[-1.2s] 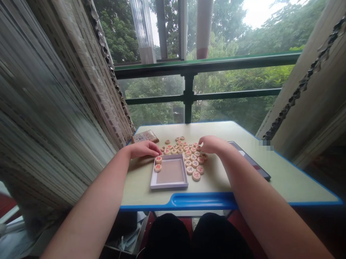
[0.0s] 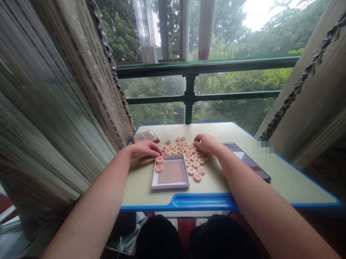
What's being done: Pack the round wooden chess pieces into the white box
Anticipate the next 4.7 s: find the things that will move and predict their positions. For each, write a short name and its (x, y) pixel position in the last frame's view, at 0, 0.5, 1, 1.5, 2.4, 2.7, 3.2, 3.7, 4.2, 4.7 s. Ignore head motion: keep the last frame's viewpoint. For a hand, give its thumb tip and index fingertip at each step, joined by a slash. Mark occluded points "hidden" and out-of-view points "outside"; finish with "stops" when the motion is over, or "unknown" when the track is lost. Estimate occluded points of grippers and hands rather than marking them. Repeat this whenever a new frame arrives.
round wooden chess piece with red character: (195, 142) (162, 159) (160, 169) (153, 168) stops
right hand: (195, 143)/(194, 143) (166, 161)/(163, 160) (166, 171)/(162, 171) (158, 171)/(154, 170) (159, 167)/(156, 166) (163, 164)/(158, 160) (177, 143)/(172, 141) (173, 146)/(172, 148) (174, 149)/(173, 148) (171, 149)/(171, 151)

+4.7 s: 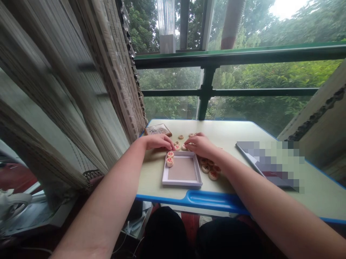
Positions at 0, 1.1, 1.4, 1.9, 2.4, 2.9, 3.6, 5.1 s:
round wooden chess piece with red character: (184, 147) (176, 173) (172, 170) (170, 170) (169, 170) (168, 170) (175, 171) (175, 171)
left hand: (172, 149)/(175, 151) (171, 149)/(175, 150) (171, 148)/(174, 150) (170, 148)/(174, 150) (171, 148)/(175, 150) (170, 148)/(174, 150) (170, 148)/(174, 150) (181, 153)/(179, 153)
right hand: (185, 145)/(185, 146) (182, 175)/(180, 173) (175, 173)/(178, 171) (174, 170)/(177, 171) (174, 170)/(170, 171) (173, 169)/(174, 169) (181, 156)/(185, 158) (219, 152)/(214, 147)

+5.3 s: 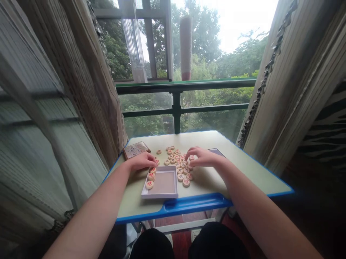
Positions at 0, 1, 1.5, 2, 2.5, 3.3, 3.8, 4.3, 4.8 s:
shallow white square box: (161, 183) (161, 183) (161, 183) (170, 184) stops
round wooden chess piece with red character: (189, 162) (190, 159) (174, 169) (171, 182) (170, 177) (160, 186) stops
right hand: (191, 163)/(186, 160) (192, 161)/(190, 160) (175, 171)/(175, 168) (173, 182)/(172, 178) (172, 177)/(170, 175) (161, 185)/(160, 182) (162, 183)/(164, 184) (189, 144)/(187, 146) (177, 156)/(175, 157)

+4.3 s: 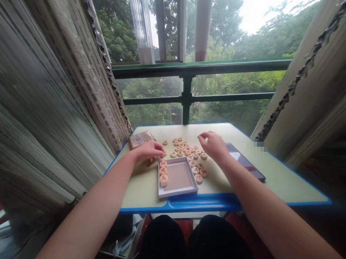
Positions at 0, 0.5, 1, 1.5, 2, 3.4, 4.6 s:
right hand: (199, 138)/(196, 140) (185, 150)/(183, 151) (168, 184)/(164, 179) (172, 181)/(173, 183) (197, 150)/(196, 148) (199, 145)/(195, 143) (207, 150)/(200, 147)

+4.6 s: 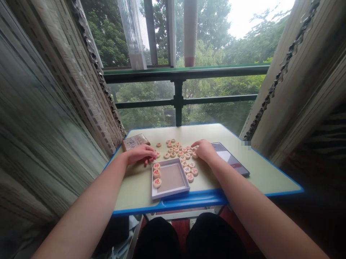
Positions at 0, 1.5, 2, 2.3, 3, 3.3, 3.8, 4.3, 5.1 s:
round wooden chess piece with red character: (194, 150) (165, 172) (165, 177) (165, 177) (162, 178) (162, 179) (156, 181) (149, 180) (155, 180)
right hand: (198, 150)/(192, 147) (167, 172)/(165, 171) (168, 179)/(169, 175) (172, 182)/(169, 174) (166, 182)/(171, 177) (169, 180)/(169, 178) (161, 182)/(162, 179) (156, 182)/(156, 181) (200, 143)/(194, 139)

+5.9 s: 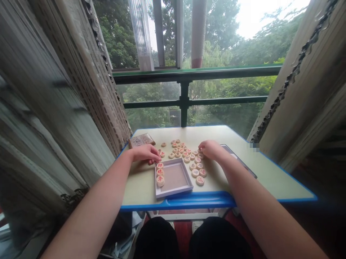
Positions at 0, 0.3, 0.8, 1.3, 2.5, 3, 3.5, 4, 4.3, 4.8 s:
round wooden chess piece with red character: hidden hidden hidden hidden (198, 149) (192, 144) (172, 179) (172, 181) (170, 183) (166, 183)
left hand: (161, 161)/(160, 161) (161, 160)/(160, 161) (164, 160)/(161, 161) (165, 160)/(160, 161) (170, 157)/(165, 161) stops
right hand: (204, 150)/(199, 149) (201, 146)/(199, 144) (198, 145)/(195, 144) (198, 147)/(196, 145) (199, 147)/(200, 148) (192, 144)/(193, 143) (175, 177)/(175, 175) (177, 178)/(174, 179) (175, 180)/(175, 179) (172, 183)/(177, 179)

